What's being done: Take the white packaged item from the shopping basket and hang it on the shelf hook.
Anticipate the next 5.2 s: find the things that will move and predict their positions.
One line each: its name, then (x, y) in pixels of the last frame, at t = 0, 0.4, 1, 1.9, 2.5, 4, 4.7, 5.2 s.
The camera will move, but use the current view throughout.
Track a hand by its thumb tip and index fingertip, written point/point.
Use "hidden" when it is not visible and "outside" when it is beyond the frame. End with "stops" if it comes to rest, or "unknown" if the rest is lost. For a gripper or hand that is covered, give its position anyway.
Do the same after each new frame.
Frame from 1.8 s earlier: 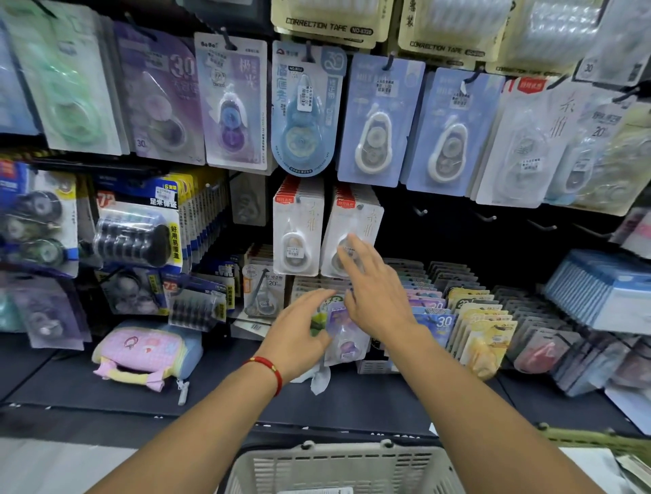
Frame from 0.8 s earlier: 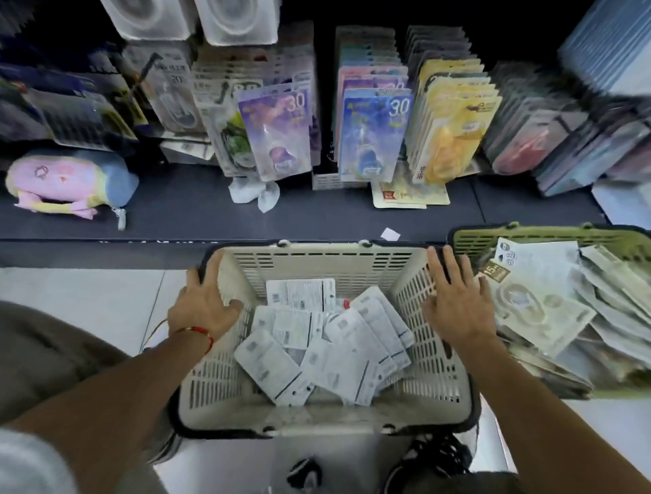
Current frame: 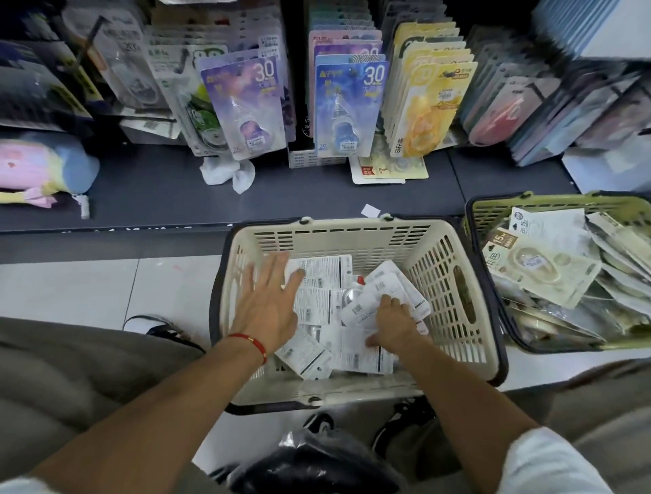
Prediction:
white correction tape pack: hidden hidden (388, 296) (389, 291) (375, 292) outside outside outside
white correction tape pack: hidden hidden hidden (325, 302) (318, 295) hidden hidden outside
white correction tape pack: hidden (372, 291) (313, 295) (302, 287) (292, 278) outside outside outside
white correction tape pack: hidden hidden (290, 284) (283, 281) (273, 272) outside outside outside
left hand: (285, 308)/(300, 265) (346, 344)/(357, 285) (317, 317)/(305, 293) (325, 306)/(306, 286) (320, 300)/(297, 278) outside outside outside
right hand: (365, 344)/(386, 296) (374, 285)/(369, 286) (408, 326)/(376, 291) (397, 291)/(403, 270) (385, 292)/(387, 293) outside outside outside

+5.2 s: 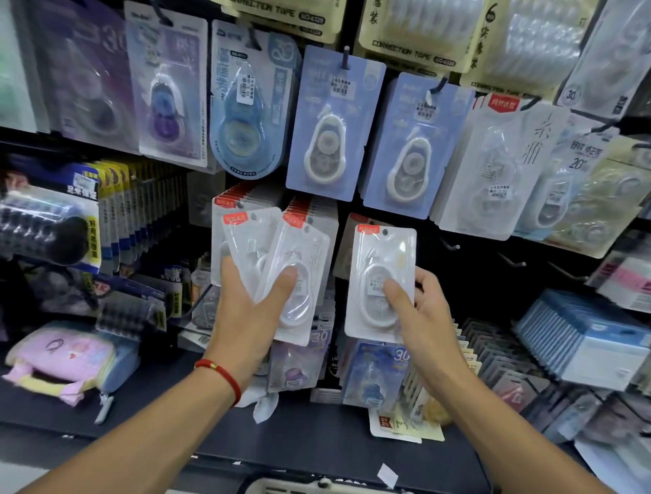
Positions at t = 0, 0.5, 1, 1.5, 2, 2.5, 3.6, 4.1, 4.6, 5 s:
white correction tape pack: (380, 283) (362, 257) (354, 237) (354, 237) (354, 237) hidden hidden hidden hidden hidden
white correction tape pack: (296, 280) (297, 275) (324, 294) (384, 287) (373, 275) (366, 242) hidden hidden hidden hidden
white correction tape pack: (253, 255) (258, 251) (283, 261) (291, 273) (291, 269) (325, 276) (362, 248) (362, 227) (358, 261) (358, 261)
left hand: (296, 263)/(253, 239) (299, 267)/(257, 232) (326, 292)/(288, 251) (305, 291)/(286, 259) (306, 299)/(287, 267) (315, 311)/(307, 281) (302, 323)/(321, 275) (295, 337)/(315, 282) outside/(306, 492) outside
right hand: (387, 279)/(395, 267) (372, 258)/(380, 258) (360, 284)/(348, 287) (386, 283)/(391, 277) (374, 293)/(384, 281) (368, 273)/(363, 271) (374, 269)/(391, 257) (351, 279)/(352, 239) (368, 492)/(359, 491) outside

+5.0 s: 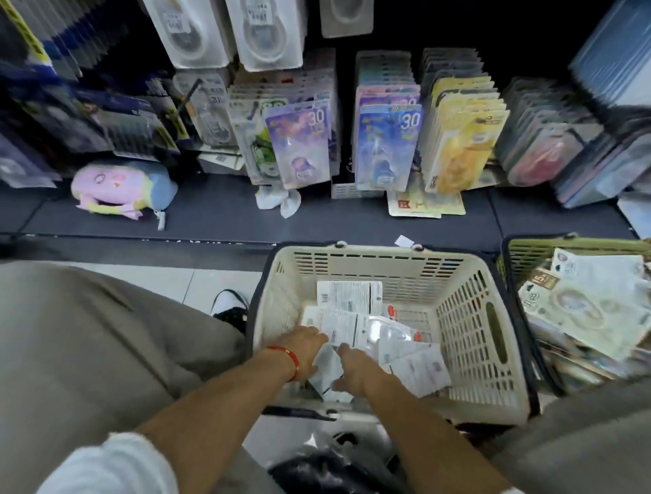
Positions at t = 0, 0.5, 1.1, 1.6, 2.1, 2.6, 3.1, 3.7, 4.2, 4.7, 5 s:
white correction tape pack: hidden hidden hidden hidden hidden hidden hidden (363, 314) (403, 247) (325, 20) outside
white correction tape pack: hidden hidden hidden hidden hidden hidden hidden (318, 290) (328, 193) (311, 52) outside
white correction tape pack: hidden hidden hidden hidden (400, 377) (370, 308) (316, 310) (306, 282) (323, 190) (348, 11) outside
white correction tape pack: hidden (351, 322) (336, 311) (340, 292) (325, 311) (324, 315) (299, 305) (294, 282) (315, 186) (309, 74) outside
left hand: (310, 366)/(322, 344) (328, 320)/(337, 320) (319, 303)/(333, 297) (357, 318)/(342, 287) (333, 323)/(330, 308) (331, 318)/(328, 311) (324, 315)/(313, 301) (322, 293)/(308, 269) (332, 213)/(330, 174) (347, 105)/(339, 71) (303, 11)/outside
right hand: (336, 380)/(341, 358) (379, 316)/(371, 328) (415, 314)/(413, 317) (357, 284)/(356, 293) (407, 360)/(415, 350) (386, 314)/(392, 294) (376, 317)/(389, 303) (362, 302)/(357, 289) (402, 214)/(416, 230) (381, 29)/(421, 85) outside/(336, 59)

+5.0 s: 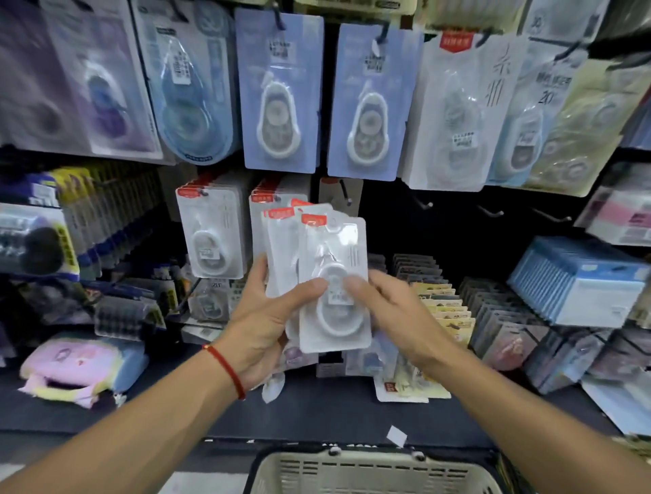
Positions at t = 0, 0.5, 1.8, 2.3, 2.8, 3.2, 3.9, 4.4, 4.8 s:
white correction tape pack: (334, 283) (346, 249) (311, 194) (311, 194) hidden hidden hidden hidden hidden
white correction tape pack: (285, 265) (260, 251) (273, 259) (349, 250) (344, 222) (344, 222) hidden hidden hidden
white correction tape pack: (307, 208) (261, 192) (268, 196) (273, 246) (279, 249) (314, 259) (347, 243) hidden hidden
white correction tape pack: (274, 260) (223, 234) (238, 241) (239, 228) (244, 228) (271, 237) (279, 251) (346, 251) (346, 251)
left hand: (328, 285)/(301, 250) (289, 268)/(251, 229) (302, 278)/(261, 231) (285, 257)/(258, 229) (287, 262)/(263, 233) (316, 278)/(288, 245) (284, 272)/(276, 250) (324, 294)/(312, 251) (316, 300)/(317, 260)
right hand: (345, 277)/(345, 300) (363, 260)/(357, 255) (326, 241)/(318, 256) (370, 254)/(369, 265) (354, 272)/(361, 272) (326, 269)/(328, 269) (358, 254)/(373, 248) (353, 250)/(356, 247) (354, 250)/(360, 248)

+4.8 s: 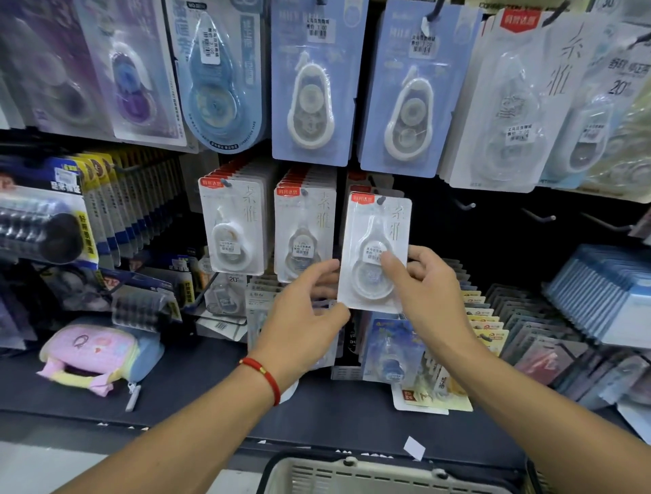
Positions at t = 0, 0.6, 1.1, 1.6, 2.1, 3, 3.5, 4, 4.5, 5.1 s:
white correction tape pack: (374, 252) (370, 212) stops
left hand: (342, 303)/(345, 260) (309, 310)/(318, 253) (303, 323)/(320, 281) outside outside outside outside outside outside outside
right hand: (386, 252)/(390, 249) (358, 263)/(355, 229) (377, 275)/(365, 247) outside outside outside outside outside outside outside

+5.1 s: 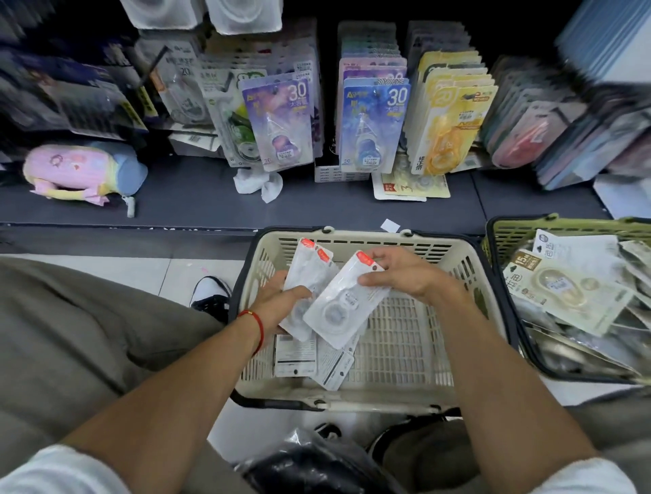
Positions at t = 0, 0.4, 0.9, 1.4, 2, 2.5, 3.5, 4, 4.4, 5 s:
white correction tape pack: hidden (292, 350) (292, 347) (353, 284) (323, 33) outside outside outside hidden hidden
white correction tape pack: (347, 299) (306, 284) (295, 273) (295, 255) (275, 69) outside outside outside outside outside
white correction tape pack: (310, 290) (289, 271) (282, 260) (274, 243) (241, 48) outside outside outside outside outside
white correction tape pack: (302, 269) (277, 259) (272, 247) (257, 235) (207, 30) outside outside outside outside outside
left hand: (314, 292)/(307, 277) (307, 288)/(287, 267) (299, 286)/(273, 258) (300, 258)/(271, 241) (311, 87)/(268, 64) outside outside outside outside outside
right hand: (360, 283)/(353, 265) (344, 267)/(344, 266) (308, 334)/(310, 330) (365, 257)/(366, 267) (347, 66)/outside outside outside outside outside outside

